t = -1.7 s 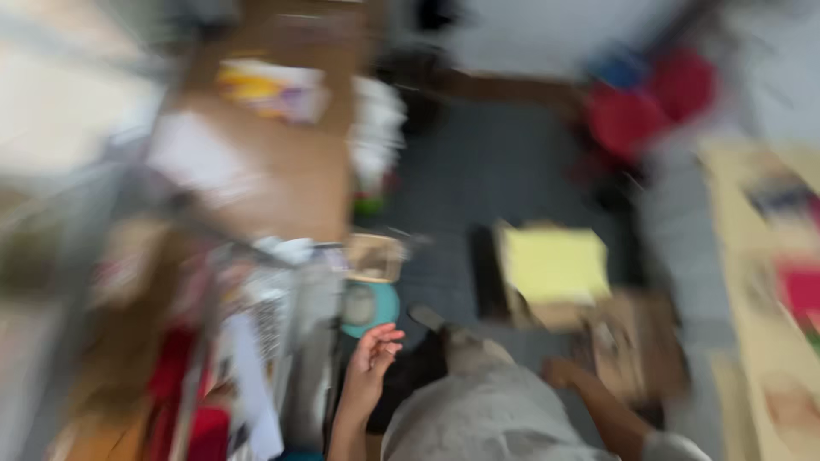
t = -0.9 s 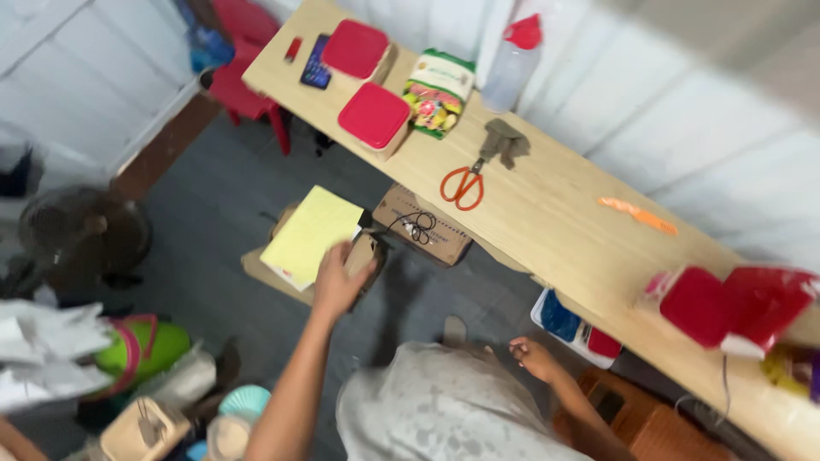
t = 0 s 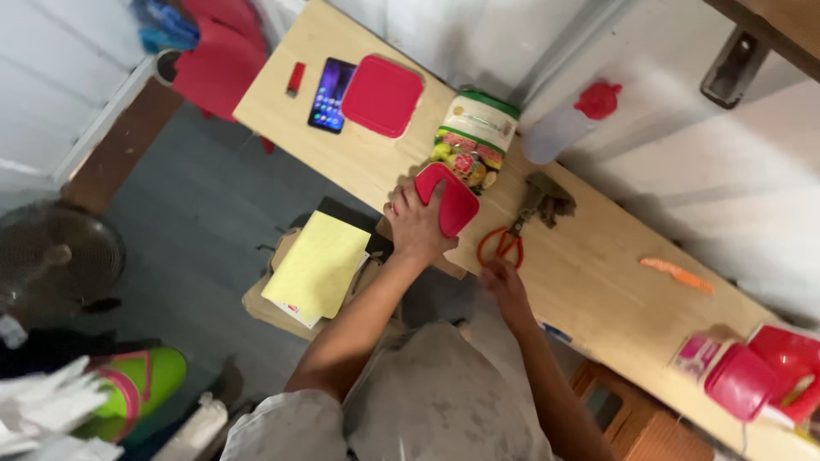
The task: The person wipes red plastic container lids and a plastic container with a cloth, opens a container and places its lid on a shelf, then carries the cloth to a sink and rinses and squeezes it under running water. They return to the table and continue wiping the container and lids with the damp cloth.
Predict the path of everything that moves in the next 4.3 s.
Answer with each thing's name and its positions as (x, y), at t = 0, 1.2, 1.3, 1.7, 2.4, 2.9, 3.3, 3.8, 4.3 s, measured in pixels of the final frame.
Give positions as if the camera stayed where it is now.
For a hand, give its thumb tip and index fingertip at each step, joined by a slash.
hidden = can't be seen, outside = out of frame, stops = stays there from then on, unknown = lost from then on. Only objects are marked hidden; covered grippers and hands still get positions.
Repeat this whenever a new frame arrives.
cream container with red sauce: (443, 201) (605, 319) (611, 321) (618, 322) (627, 329) (618, 335) (622, 335) (631, 331) (498, 287)
red square lid of sauce container: (447, 197) (609, 316) (614, 319) (623, 321) (634, 327) (670, 333) (685, 333) (636, 331) (498, 287)
gray-green cloth: (548, 199) (548, 199) (553, 197) (591, 244) (595, 276) (595, 276) (595, 276) (595, 276) hidden
left hand: (454, 242)/(439, 179) (617, 266)/(633, 253) (557, 220)/(569, 195) (587, 260)/(588, 255) (589, 320)/(593, 299) (587, 309)/(591, 303) (588, 309)/(592, 304) (614, 321)/(609, 306) (471, 291)/(462, 292)
right hand: (488, 270)/(488, 260) (634, 339)/(631, 331) (643, 341)/(647, 335) (584, 353)/(636, 299) (598, 355)/(653, 315) (657, 364)/(670, 317) (676, 363)/(676, 321) (601, 365)/(643, 309) (541, 318)/(556, 265)

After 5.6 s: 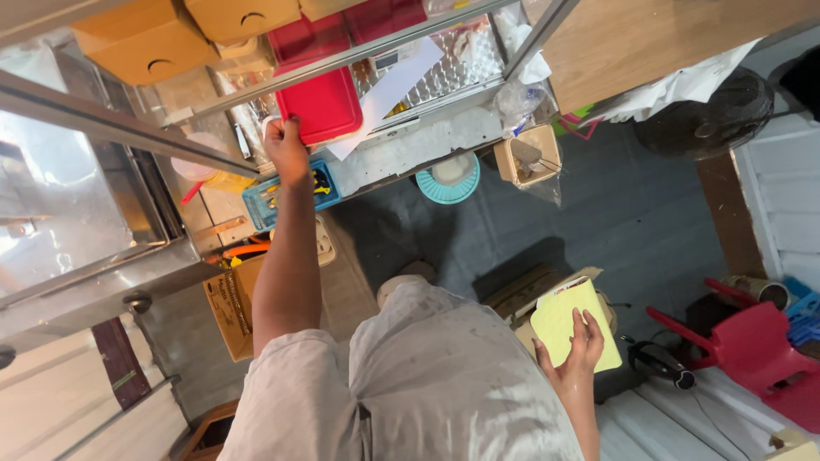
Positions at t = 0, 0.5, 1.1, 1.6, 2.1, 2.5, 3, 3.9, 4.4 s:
cream container with red sauce: (320, 113) (415, 98) (412, 135) (390, 204) (385, 206) (455, 57) (461, 22) stops
red square lid of sauce container: (319, 106) (417, 90) (413, 131) (390, 201) (385, 203) (454, 50) (462, 16) stops
crumpled white tissue: hidden hidden hidden hidden hidden (568, 226) (447, 197) outside outside
left hand: (291, 106)/(289, 122) (393, 98)/(387, 108) (392, 137)/(387, 144) (363, 217)/(360, 221) (368, 224)/(369, 232) (446, 46)/(438, 66) (457, 226)/(436, 204) outside outside
right hand: (536, 342)/(578, 309) (525, 343)/(561, 309) (540, 345)/(564, 322) (462, 121)/(463, 87) (457, 86)/(458, 79) (563, 215)/(553, 215) (445, 179)/(438, 171) (238, 451)/(223, 449) (126, 439)/(124, 434)

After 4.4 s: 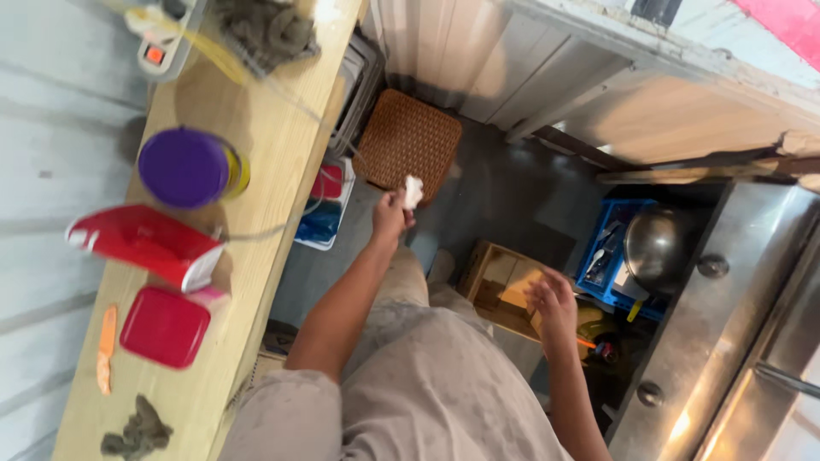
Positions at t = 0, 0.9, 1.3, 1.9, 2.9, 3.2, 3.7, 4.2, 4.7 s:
gray-green cloth: (138, 432) (138, 432) (138, 432) (138, 432) (138, 432) (138, 432) (138, 432) (138, 432) (157, 379)
left hand: (405, 180)/(411, 189) (378, 97)/(351, 89) (463, 230)/(455, 221) (427, 390)/(437, 381) outside outside outside outside outside/(104, 455)
right hand: (545, 283)/(545, 270) (467, 351)/(487, 340) (403, 402)/(420, 401) outside (319, 392)/(311, 385) (284, 398)/(277, 389) (280, 393)/(273, 383) (251, 421)/(240, 413) (199, 352)/(186, 346)

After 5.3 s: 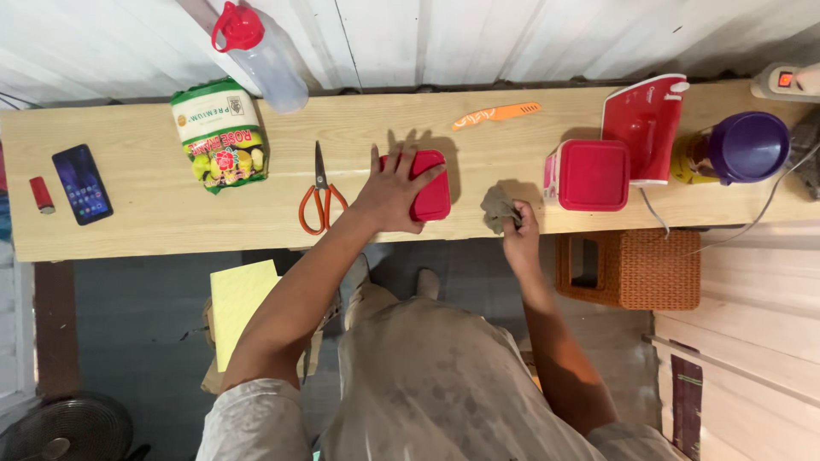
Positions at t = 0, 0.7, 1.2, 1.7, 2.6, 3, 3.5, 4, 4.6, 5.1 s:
cream container with yellow spread: (415, 187) (415, 188) (412, 188) (416, 181) (413, 173) (407, 160) (372, 164) (372, 157) stops
red square lid of spread container: (416, 184) (416, 186) (412, 184) (415, 179) (415, 170) (406, 155) (373, 159) (383, 151) (438, 157) (485, 201)
gray-green cloth: (500, 209) (510, 235) (385, 233) (381, 145) (395, 169) (401, 180) (352, 216) (366, 193) (342, 210) (437, 243)
left hand: (414, 231)/(442, 167) (423, 229)/(445, 164) (387, 226)/(379, 211) (397, 155)/(380, 128) (413, 165)/(400, 129) (420, 207)/(426, 167) (349, 205)/(349, 204) (367, 185)/(373, 182) (347, 209)/(350, 204) (451, 202)/(451, 188)
right hand: (505, 213)/(508, 198) (521, 233)/(522, 221) (442, 230)/(451, 176) (427, 222)/(408, 149) (427, 222)/(436, 137) (428, 195)/(447, 142) (405, 216)/(372, 162) (378, 194)/(352, 165) (464, 169)/(472, 118) (510, 257)/(509, 122)

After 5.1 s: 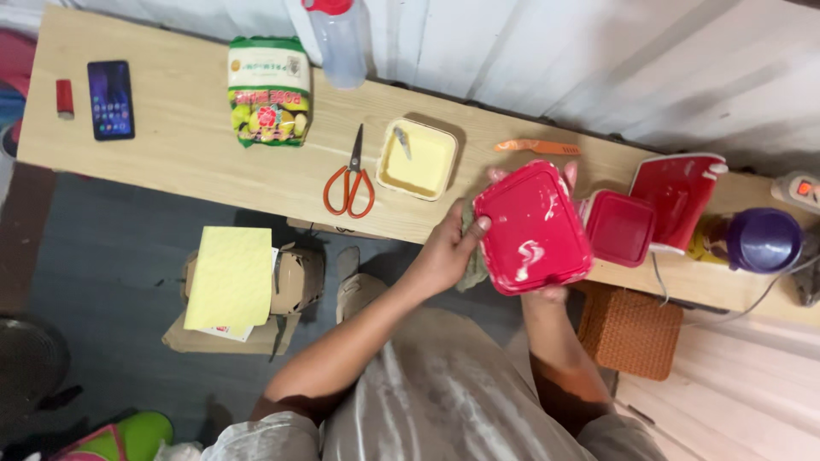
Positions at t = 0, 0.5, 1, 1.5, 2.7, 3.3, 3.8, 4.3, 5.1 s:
red square lid of spread container: (532, 228) (578, 219) (589, 244) (573, 257) (592, 187) (521, 148) (489, 142) stops
gray-green cloth: (471, 256) (610, 233) (604, 234) (605, 204) (542, 210) (481, 215) (432, 293) (407, 281) (416, 193)
small metal spoon: (402, 141) (402, 141) (402, 141) (402, 141) (402, 141) (402, 141) (402, 141) (394, 149) (411, 173)
left hand: (489, 221)/(489, 208) (583, 281)/(603, 237) (587, 240)/(610, 224) (575, 213)/(589, 198) (551, 225)/(556, 208) (471, 162)/(486, 164) (407, 276)/(424, 276) (379, 280)/(378, 271) (425, 203)/(414, 181)
right hand: (552, 287)/(574, 160) (614, 263)/(584, 169) (651, 263)/(610, 190) (620, 265)/(593, 215) (616, 214)/(605, 144) (550, 147)/(535, 126) (436, 160)/(427, 137) (402, 152)/(401, 151) (424, 195)/(433, 193)

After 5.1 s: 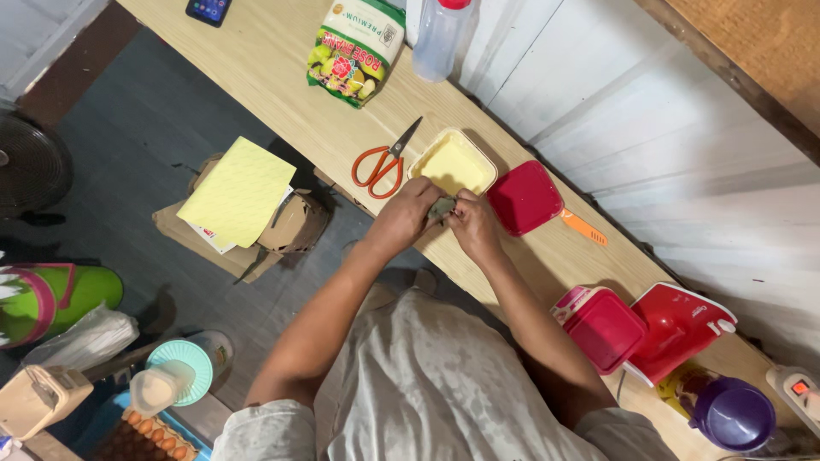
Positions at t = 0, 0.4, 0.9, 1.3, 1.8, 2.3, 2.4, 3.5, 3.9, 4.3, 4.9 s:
cream container with yellow spread: (454, 168) (454, 168) (455, 172) (460, 180) (457, 182) (455, 179) (454, 179) (452, 175) (435, 164) (426, 160) (419, 168)
gray-green cloth: (439, 209) (434, 196) (399, 162) (408, 188) (444, 150) (419, 186) (418, 195) (420, 189) (419, 173) (418, 182) (415, 183)
small metal spoon: (443, 189) (445, 208) (479, 185) stops
left hand: (443, 221)/(443, 197) (439, 198)/(427, 188) (410, 167)/(400, 161) (420, 194)/(403, 189) (442, 155)/(455, 143) (420, 189)/(415, 183) (420, 195)/(412, 194) (426, 195)/(419, 188) (421, 174)/(412, 165) (422, 177)/(411, 187) (415, 176)/(405, 184)
right hand: (447, 214)/(455, 216) (446, 211)/(447, 208) (436, 208)/(474, 185) (440, 220)/(482, 156) (437, 222)/(484, 151) (434, 220)/(483, 155) (431, 219)/(481, 155) (446, 239)/(499, 165) (438, 209)/(438, 122) (420, 191)/(449, 120) (442, 202)/(411, 129)

